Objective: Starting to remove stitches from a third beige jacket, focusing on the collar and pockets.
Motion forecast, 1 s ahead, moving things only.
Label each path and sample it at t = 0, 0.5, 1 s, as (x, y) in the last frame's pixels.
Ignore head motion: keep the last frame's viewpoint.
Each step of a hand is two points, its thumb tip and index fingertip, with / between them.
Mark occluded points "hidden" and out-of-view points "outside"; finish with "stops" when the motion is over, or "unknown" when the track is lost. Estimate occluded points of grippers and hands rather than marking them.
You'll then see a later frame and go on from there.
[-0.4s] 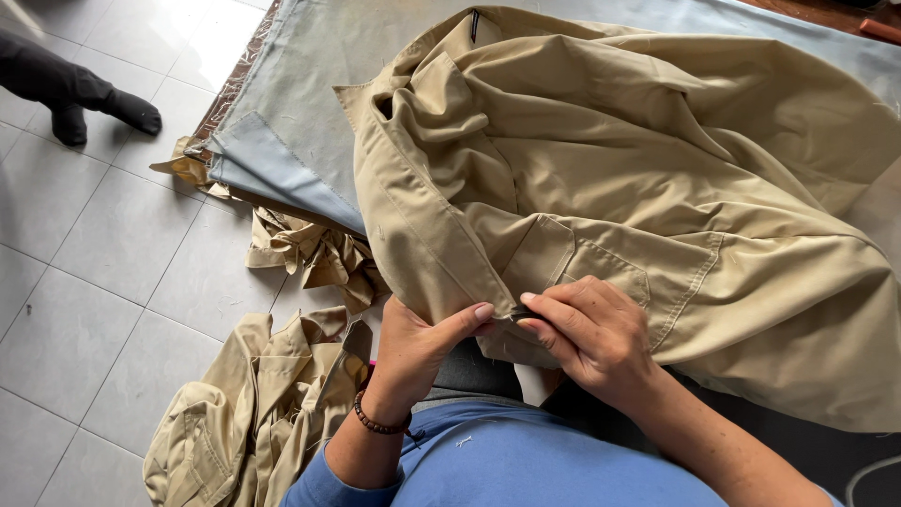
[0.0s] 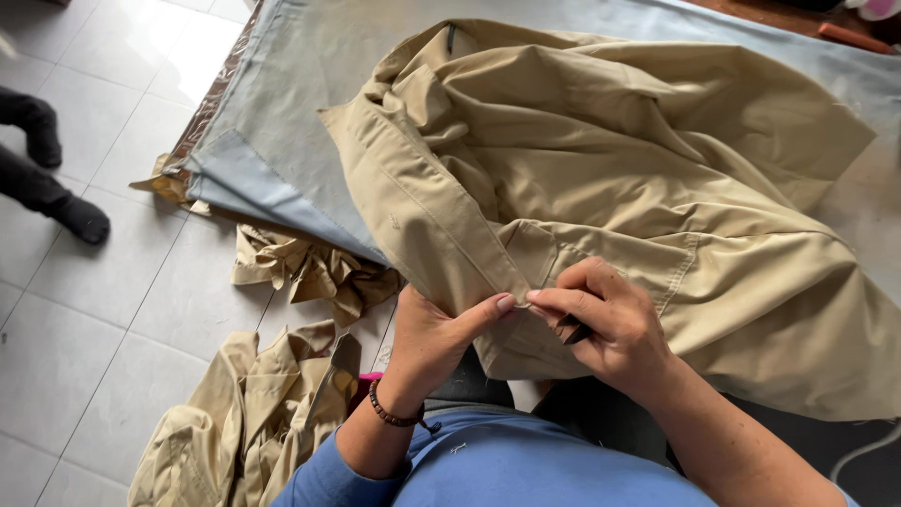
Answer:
beige jacket: (591, 211) (604, 198) (601, 201)
small dark thread snips: (572, 330) (564, 324) (577, 297)
left hand: (509, 308)/(488, 286) (511, 317)/(494, 308) (507, 316)/(492, 288)
right hand: (538, 314)/(533, 307) (561, 322)/(540, 327) (554, 323)/(543, 282)

